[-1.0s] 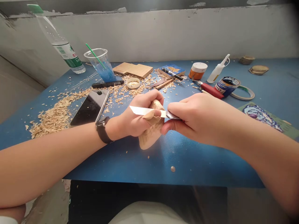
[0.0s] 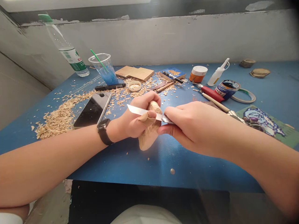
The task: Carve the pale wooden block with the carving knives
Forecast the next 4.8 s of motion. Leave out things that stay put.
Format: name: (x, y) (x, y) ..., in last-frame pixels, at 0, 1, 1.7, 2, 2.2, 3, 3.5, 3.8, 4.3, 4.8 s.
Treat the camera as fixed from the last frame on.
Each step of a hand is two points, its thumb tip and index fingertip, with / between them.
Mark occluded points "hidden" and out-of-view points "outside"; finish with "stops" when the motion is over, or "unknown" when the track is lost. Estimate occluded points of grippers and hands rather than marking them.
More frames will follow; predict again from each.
pale wooden block: (150, 129) (146, 121) (145, 121) (145, 122) (146, 122) (150, 127) (152, 128) (150, 126) (152, 123) (151, 120)
red-handled utility knife: (166, 119) (165, 111) (158, 109) (158, 111) (162, 108) (168, 112) (167, 117) (168, 114) (169, 116) (169, 107)
left hand: (157, 112)/(158, 110) (148, 97)/(165, 101) (152, 91)/(162, 98) (156, 98)/(167, 101) (156, 96)/(166, 103) (161, 96)/(165, 110) (158, 107)/(162, 104) (159, 105)/(160, 107) (160, 107)/(159, 104) (151, 105)/(156, 101)
right hand: (159, 124)/(170, 124) (150, 119)/(169, 118) (139, 132)/(153, 117) (137, 133)/(159, 121) (140, 130)/(163, 119) (155, 132)/(169, 120) (171, 127)/(173, 126) (172, 117)/(173, 119) (174, 121)/(174, 122) (175, 111)/(171, 105)

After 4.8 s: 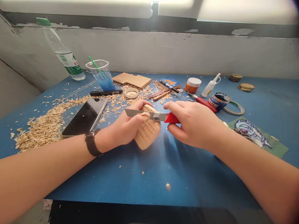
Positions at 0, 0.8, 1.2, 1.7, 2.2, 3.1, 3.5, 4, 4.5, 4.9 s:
pale wooden block: (148, 130) (143, 123) (143, 124) (142, 124) (142, 124) (141, 125) (143, 126) (140, 129) stops
red-handled utility knife: (166, 118) (161, 117) (161, 119) (161, 119) (161, 120) (161, 118) (162, 120) (163, 123) (163, 120) (163, 120)
left hand: (149, 116)/(153, 111) (148, 109)/(145, 108) (148, 108)/(144, 107) (148, 109)/(145, 107) (147, 108)/(144, 107) (143, 108)/(147, 108) (149, 108)/(149, 109) (151, 111)/(148, 113) (151, 111)/(148, 113) (152, 110)/(146, 113)
right hand: (172, 122)/(167, 115) (176, 120)/(179, 121) (178, 121)/(185, 118) (188, 122)/(190, 110) (187, 124)/(195, 112) (158, 126)/(171, 127) (164, 126)/(174, 127) (161, 131)/(173, 131) (162, 125)/(175, 128) (161, 127)/(173, 131)

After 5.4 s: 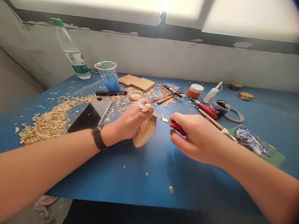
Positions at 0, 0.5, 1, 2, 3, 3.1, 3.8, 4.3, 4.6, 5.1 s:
pale wooden block: (145, 129) (147, 128) (149, 128) (150, 132) (151, 131) (151, 131) (149, 134) stops
left hand: (155, 105)/(148, 115) (153, 111)/(149, 113) (158, 105)/(151, 116) (161, 113)/(153, 118) (160, 114)/(153, 117) (161, 113)/(153, 117) (167, 117)/(155, 119) (164, 115)/(153, 120) (164, 117)/(153, 119) (161, 107)/(152, 121)
right hand: (173, 133)/(182, 133) (165, 131)/(179, 135) (166, 125)/(180, 133) (167, 128)/(181, 135) (168, 126)/(178, 133) (168, 126)/(178, 132) (164, 131)/(177, 132) (165, 132)/(176, 133) (166, 130)/(177, 136) (165, 126)/(184, 132)

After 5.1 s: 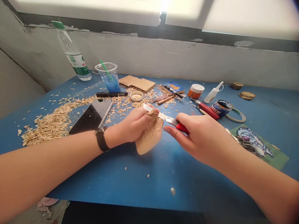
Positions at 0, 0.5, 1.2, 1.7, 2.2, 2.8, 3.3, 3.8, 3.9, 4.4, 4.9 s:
pale wooden block: (149, 135) (152, 134) (152, 120) (153, 117) (158, 120) (155, 132) (147, 123) (133, 119) (134, 120) (137, 121) (138, 124)
red-handled utility knife: (175, 123) (166, 126) (180, 116) (178, 117) (170, 130) (168, 128) (160, 123) (150, 116) (151, 118) (153, 123) (155, 126)
left hand: (161, 108)/(153, 122) (166, 141)/(164, 115) (162, 143)/(160, 106) (164, 137)/(163, 103) (168, 137)/(164, 105) (168, 127)/(169, 114) (147, 102)/(160, 107) (137, 99)/(150, 107) (138, 101)/(150, 107) (144, 106)/(152, 110) (143, 108)/(150, 112)
right hand: (166, 127)/(185, 133) (159, 132)/(163, 131) (166, 118)/(180, 123) (169, 119)/(180, 126) (163, 134)/(173, 134) (163, 131)/(170, 134) (153, 125)/(160, 130) (143, 121)/(159, 132) (143, 124)/(159, 132) (143, 132)/(161, 136) (145, 131)/(160, 137)

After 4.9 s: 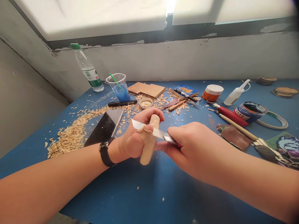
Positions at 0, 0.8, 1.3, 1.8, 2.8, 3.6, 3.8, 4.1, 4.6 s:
pale wooden block: (149, 141) (153, 141) (157, 141) (158, 142) (164, 146) (168, 148) (169, 151) (169, 152) (167, 147)
red-handled utility knife: (168, 138) (168, 132) (172, 131) (173, 131) (182, 139) (188, 143) (190, 148) (190, 145) (188, 153)
left hand: (155, 125)/(162, 124) (164, 130)/(163, 125) (166, 123)/(166, 124) (162, 120)/(167, 125) (172, 140)/(171, 126) (182, 146)/(176, 128) (184, 157)/(176, 130) (183, 152)/(177, 131) (180, 165)/(174, 134)
right hand: (158, 144)/(176, 152) (162, 140)/(174, 143) (166, 139)/(181, 142) (165, 141)/(183, 141) (180, 144)/(199, 150) (179, 154)/(196, 152) (179, 157)/(198, 156) (176, 159)/(200, 153) (176, 160)/(196, 161)

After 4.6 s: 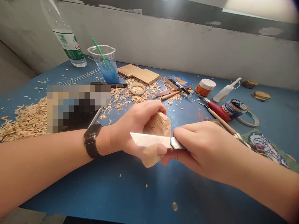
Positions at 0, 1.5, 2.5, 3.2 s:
pale wooden block: (156, 136) (155, 147) (163, 143) (158, 143)
red-handled utility knife: (176, 143) (176, 137) (176, 151) (175, 131)
left hand: (168, 155)/(165, 122) (175, 145)/(164, 125) (180, 168)/(168, 127) (173, 121)/(164, 121)
right hand: (163, 149)/(182, 151) (155, 164)/(185, 149) (159, 161)/(183, 165) (156, 148)/(186, 142)

